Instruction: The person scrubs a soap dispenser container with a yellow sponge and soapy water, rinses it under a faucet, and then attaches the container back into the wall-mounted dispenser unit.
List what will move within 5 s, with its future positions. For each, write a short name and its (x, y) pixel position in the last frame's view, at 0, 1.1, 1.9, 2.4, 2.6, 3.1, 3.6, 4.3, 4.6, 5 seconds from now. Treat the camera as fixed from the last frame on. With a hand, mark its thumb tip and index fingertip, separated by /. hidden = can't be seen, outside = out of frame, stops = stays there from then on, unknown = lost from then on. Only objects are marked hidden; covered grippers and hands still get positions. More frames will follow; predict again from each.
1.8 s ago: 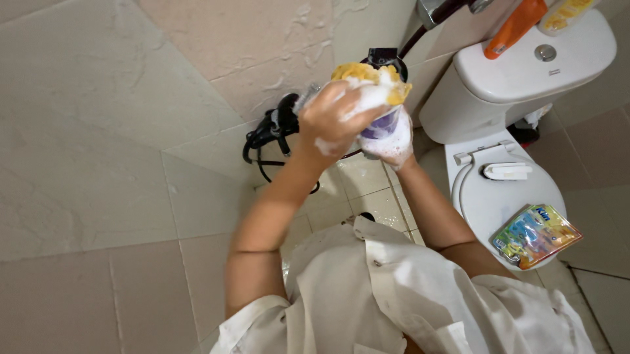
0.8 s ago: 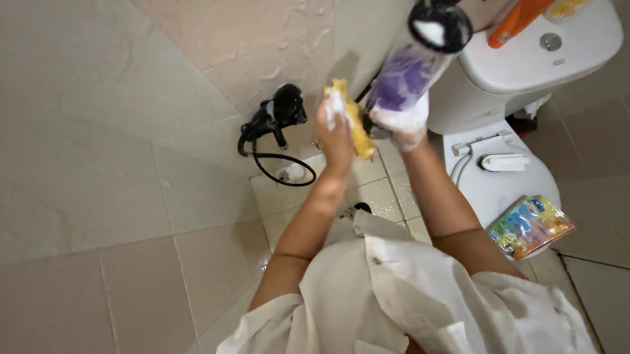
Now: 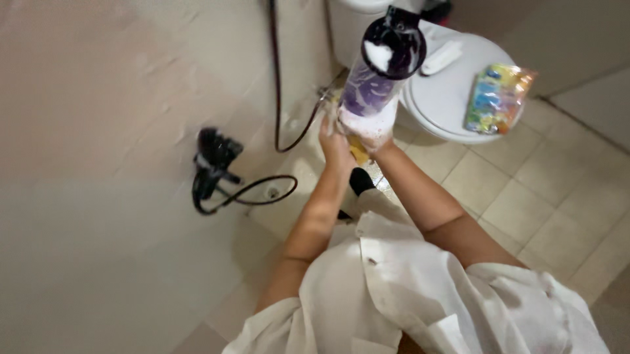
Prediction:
clear soap dispenser container with purple insert and black lid: (375, 83) (504, 68) (473, 70) (369, 96) (347, 120) (307, 187) (298, 198) (304, 194) (301, 188) (296, 175)
yellow and grey sponge cloth: (356, 148) (433, 118) (443, 127) (454, 136) stops
left hand: (333, 108)/(339, 103) (434, 123)/(426, 109) (436, 89)/(439, 82) (389, 122)/(367, 94) (366, 143)/(336, 116) (333, 199)/(310, 174) (315, 209)/(290, 199) (321, 207)/(299, 200) (318, 197)/(296, 192) (313, 183)/(290, 177)
right hand: (342, 111)/(364, 79) (479, 85)/(496, 67) (459, 77)/(474, 58) (379, 110)/(390, 75) (342, 129)/(361, 96) (304, 169)/(286, 162) (284, 157)/(286, 159) (277, 129)/(273, 128) (273, 137)/(270, 134) (270, 132)/(265, 129)

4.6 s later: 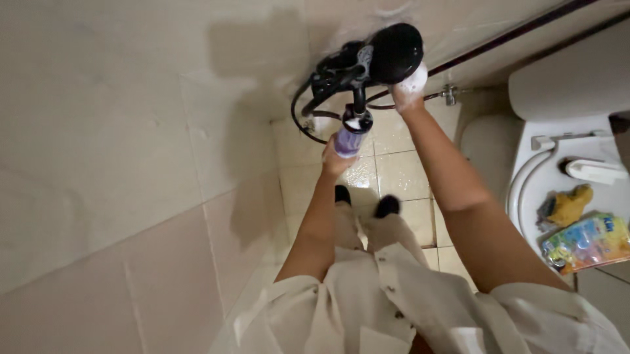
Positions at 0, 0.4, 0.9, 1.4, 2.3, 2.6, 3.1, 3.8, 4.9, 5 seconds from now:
clear soap dispenser container with purple insert and black lid: (350, 135) (355, 119) (364, 102) (357, 108) (374, 105) (384, 105) (381, 112) (376, 109) (357, 102) (356, 97)
left hand: (358, 156)/(342, 134) (365, 140)/(347, 115) (378, 126)/(360, 100) (376, 128)/(359, 105) (385, 108)/(359, 83) (392, 87)/(375, 77) (389, 84)/(387, 69) (354, 99)/(364, 86) (344, 114)/(359, 108) (343, 116)/(356, 106)
right hand: (387, 61)/(387, 54) (395, 51)/(394, 44) (404, 67)/(397, 56) (364, 68)/(373, 62) (359, 120)/(372, 95) (359, 123)/(380, 93) (366, 131)/(372, 100) (362, 126)/(375, 94) (367, 96)/(370, 81) (364, 107)/(370, 92)

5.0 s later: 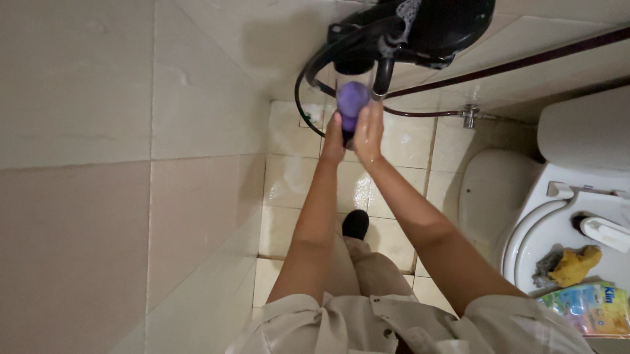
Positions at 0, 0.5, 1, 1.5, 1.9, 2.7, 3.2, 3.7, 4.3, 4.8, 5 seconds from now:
clear soap dispenser container with purple insert and black lid: (352, 96) (355, 100) (383, 110) (380, 127) (363, 114) (372, 108) (395, 95) stops
left hand: (336, 115)/(350, 106) (368, 128)/(355, 105) (368, 124)/(368, 93) (370, 96)/(375, 95) (354, 127)/(345, 113) (341, 106)/(355, 110) (349, 118)/(348, 100) (368, 127)/(351, 95) (358, 125)/(354, 98) stops
right hand: (362, 107)/(369, 91) (347, 114)/(367, 90) (377, 118)/(386, 84) (388, 130)/(381, 98) (362, 114)/(369, 88) (368, 114)/(382, 94) (389, 99)/(410, 79) (381, 102)/(411, 83) stops

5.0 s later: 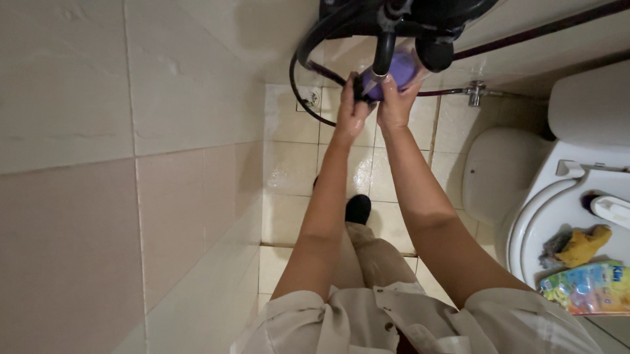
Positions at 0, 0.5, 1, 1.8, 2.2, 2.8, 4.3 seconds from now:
clear soap dispenser container with purple insert and black lid: (397, 71) (394, 70) (379, 70) (407, 68) (375, 90) (356, 110) (478, 128)
yellow and grey sponge cloth: (582, 246) (582, 246) (582, 246) (582, 246) (582, 246) (582, 246) (585, 204)
left hand: (363, 101)/(352, 73) (372, 109)/(350, 77) (361, 108)/(347, 81) (362, 107)/(352, 86) (335, 111)/(331, 106) (368, 130)/(353, 94) (489, 140)/(471, 118)
right hand: (384, 74)/(415, 54) (380, 72)/(410, 52) (372, 68)/(396, 50) (407, 59)/(429, 53) (370, 90)/(389, 70) (389, 101)/(367, 85) (511, 198)/(531, 200)

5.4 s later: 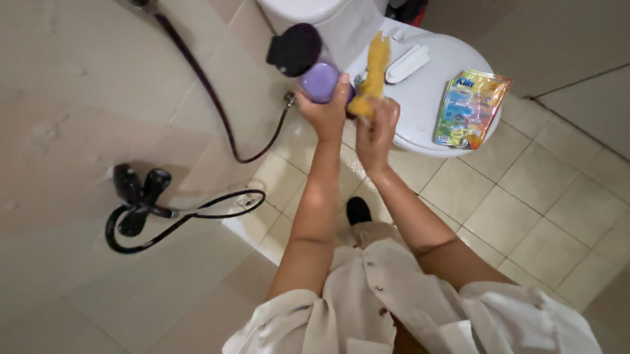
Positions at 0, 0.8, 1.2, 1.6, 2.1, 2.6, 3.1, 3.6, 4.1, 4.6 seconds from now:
clear soap dispenser container with purple insert and black lid: (317, 75) (314, 80) (302, 86) (304, 84) (295, 87) (290, 90) (294, 89) (301, 95) (294, 93) (291, 89)
yellow and grey sponge cloth: (372, 79) (344, 86) (338, 97) (338, 88) (348, 92) (343, 110) (341, 114) (342, 93) (338, 109) (346, 91)
left hand: (342, 75)/(311, 71) (343, 79)/(295, 73) (331, 80)/(289, 75) (331, 82)/(288, 78) (324, 80)/(284, 77) (319, 85)/(279, 79) (324, 86)/(284, 81) (331, 94)/(288, 82) (321, 88)/(286, 84) (318, 83)/(282, 81)
right hand: (362, 113)/(373, 93) (354, 94)/(359, 81) (350, 89)/(352, 84) (348, 92)/(352, 83) (369, 95)/(364, 85) (361, 102)/(348, 89) (357, 102)/(348, 89) (360, 95)/(352, 83) (356, 97)/(345, 89) (341, 124)/(339, 107)

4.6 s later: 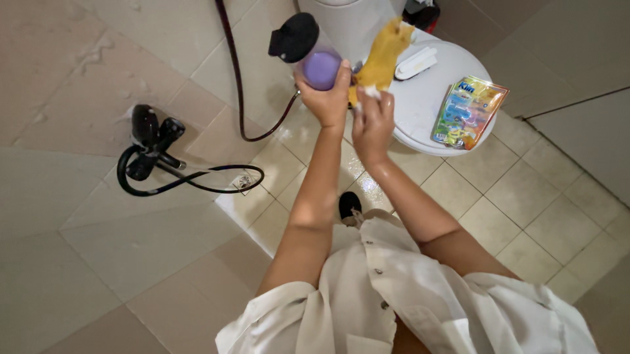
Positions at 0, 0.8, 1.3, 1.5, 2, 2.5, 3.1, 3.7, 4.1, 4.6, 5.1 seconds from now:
clear soap dispenser container with purple insert and black lid: (317, 65) (331, 65) (338, 61) (328, 62) (320, 58) (312, 63) (274, 140) (237, 157) (237, 148) (229, 156) (228, 155)
yellow and grey sponge cloth: (380, 63) (394, 70) (379, 102) (390, 92) (421, 105) (389, 120) stops
left hand: (345, 62)/(308, 57) (358, 65)/(323, 53) (363, 72)/(337, 55) (351, 74)/(334, 52) (339, 69)/(323, 42) (332, 69)/(308, 49) (289, 144)/(260, 131) (249, 148)/(235, 149) (250, 140)/(225, 137) (243, 147)/(222, 145) (244, 146)/(219, 144)
right hand: (361, 105)/(362, 87) (373, 105)/(380, 96) (388, 92)/(384, 87) (407, 99)/(407, 95) (410, 98)/(424, 88) (342, 99)/(350, 72) (301, 131)/(285, 130) (271, 134)/(265, 137) (263, 120)/(257, 116) (259, 118)/(241, 125) (262, 119)/(255, 118)

